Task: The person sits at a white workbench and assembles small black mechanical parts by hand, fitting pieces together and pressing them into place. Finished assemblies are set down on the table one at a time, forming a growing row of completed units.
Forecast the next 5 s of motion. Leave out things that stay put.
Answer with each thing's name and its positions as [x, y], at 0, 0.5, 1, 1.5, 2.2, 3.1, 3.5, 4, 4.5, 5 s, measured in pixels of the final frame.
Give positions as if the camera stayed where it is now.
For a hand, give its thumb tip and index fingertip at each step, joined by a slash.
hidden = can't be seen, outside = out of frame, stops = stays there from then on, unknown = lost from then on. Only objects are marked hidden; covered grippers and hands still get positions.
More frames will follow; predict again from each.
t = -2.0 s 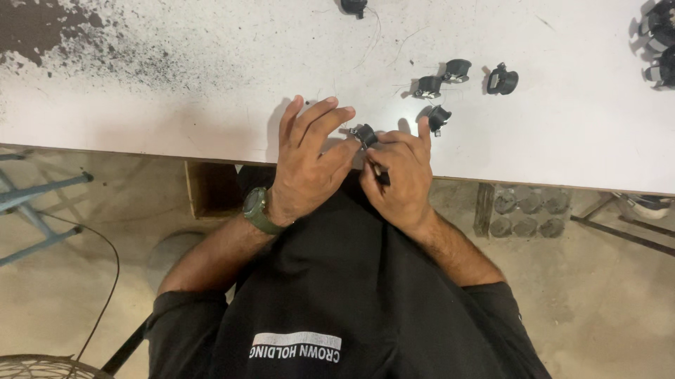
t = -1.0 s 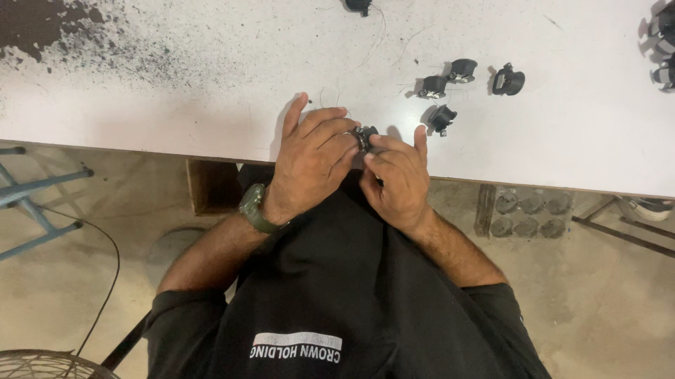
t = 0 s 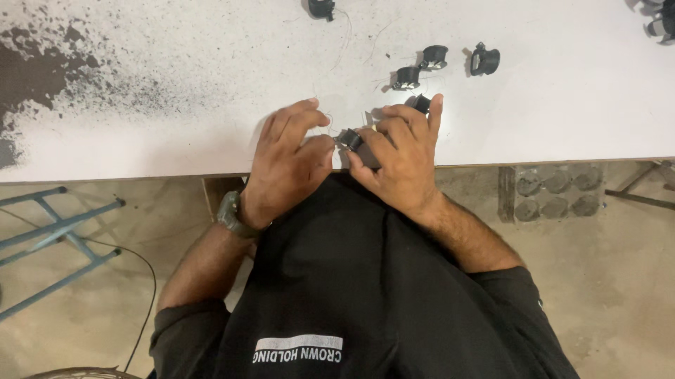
small craft knife: [370, 119] [368, 119] [364, 127] [372, 127] [371, 184] [381, 137] [352, 118] [374, 127] [364, 170] [366, 174]
black coil bobbin: [349, 139] [350, 138] [350, 144] [350, 145] [358, 153] [466, 75] stops
black coil bobbin: [322, 7] [322, 7] [322, 7] [322, 7] [322, 7] outside [334, 142] [353, 140] [343, 139] [343, 140]
left hand: [329, 152]/[329, 147] [324, 144]/[323, 139] [336, 153]/[337, 149] [338, 149]/[335, 149] [345, 156]/[341, 156] outside [324, 138]/[334, 123] [336, 156]/[342, 142] [332, 151]/[330, 150] [336, 153]/[332, 157]
right hand: [353, 155]/[363, 133] [351, 154]/[364, 133] [349, 161]/[357, 136] [357, 161]/[363, 137] [360, 173]/[367, 171] [390, 152]/[380, 146] [342, 154]/[346, 126] [353, 155]/[365, 136] [358, 167]/[359, 160] [355, 164]/[355, 160]

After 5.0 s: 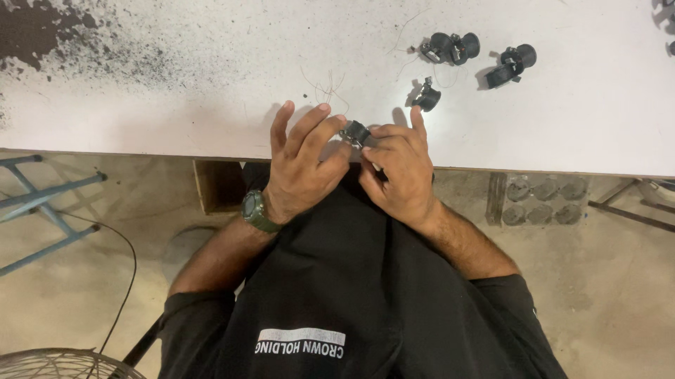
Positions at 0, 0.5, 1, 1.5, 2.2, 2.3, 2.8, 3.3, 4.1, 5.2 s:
small craft knife: [377, 171] [375, 170] [375, 172] [374, 171] [383, 145] [382, 140] [377, 119] [376, 122] [383, 176] [332, 158]
black coil bobbin: [355, 133] [358, 134] [359, 134] [357, 132] [362, 126] [361, 127] [352, 133] [351, 136] [368, 139] hidden
left hand: [348, 146]/[344, 150] [343, 145]/[340, 146] [351, 146]/[344, 148] [338, 139]/[337, 143] [346, 145]/[336, 128] [348, 144]/[337, 126] [330, 140]/[329, 142] [333, 141]/[330, 136] [353, 152]/[349, 146] outside
right hand: [365, 159]/[367, 155] [366, 159]/[369, 158] [363, 160]/[367, 159] [364, 161]/[368, 162] [381, 151]/[375, 144] [375, 150]/[381, 131] [354, 150]/[365, 128] [357, 154]/[365, 130] [375, 156]/[376, 155] [330, 168]/[336, 159]

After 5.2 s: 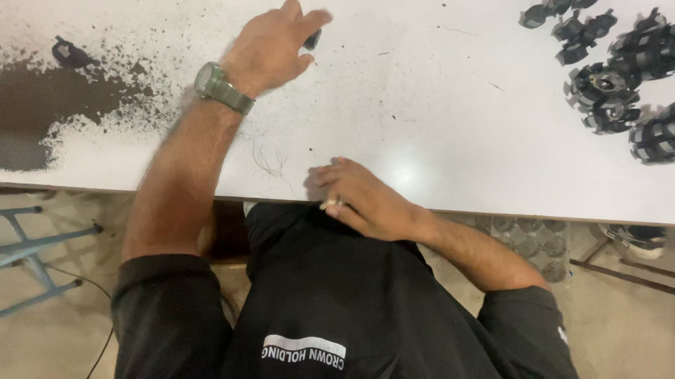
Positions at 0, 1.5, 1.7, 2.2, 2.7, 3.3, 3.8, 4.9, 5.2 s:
small craft knife: [330, 202] [382, 200] [376, 196] [372, 213] [369, 213] [367, 216] [362, 216] [367, 167] [362, 174]
black coil bobbin: [311, 39] [356, 174] [355, 175] [354, 179] [352, 179] [354, 179] [352, 181] [352, 173] [358, 179]
left hand: [337, 46]/outside [348, 193]/[346, 192] [347, 199]/[345, 197] [344, 198]/[343, 194] [343, 194]/[342, 192] [343, 195]/[339, 194] [341, 198]/[336, 196] [332, 186]/[345, 162] [331, 194]/[331, 188]
right hand: [328, 210]/[334, 203] [377, 198]/[381, 192] [369, 197]/[367, 188] [364, 211]/[369, 203] [360, 206]/[364, 198] [356, 206]/[361, 201] [352, 209]/[356, 203] [351, 195]/[357, 172] [344, 202]/[355, 180]

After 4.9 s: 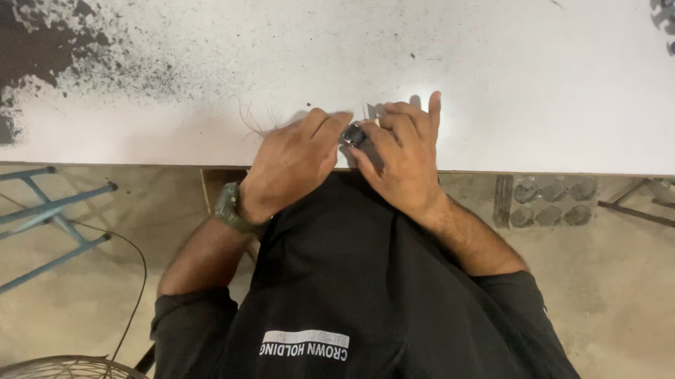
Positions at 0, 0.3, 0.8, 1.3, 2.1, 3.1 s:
small craft knife: [374, 118] [368, 127] [370, 129] [381, 126] [400, 167] [277, 223]
black coil bobbin: [352, 135] [359, 144] [360, 147] [354, 145] [366, 141] outside
left hand: [333, 143]/[347, 115] [331, 153]/[331, 147] [340, 155]/[339, 148] [339, 151]/[335, 146] [364, 160]/[356, 157] [224, 22]/outside
right hand: [356, 152]/[362, 125] [349, 160]/[360, 135] [353, 163]/[362, 139] [366, 159]/[369, 135] [389, 154]/[389, 151] [284, 222]/[286, 211]

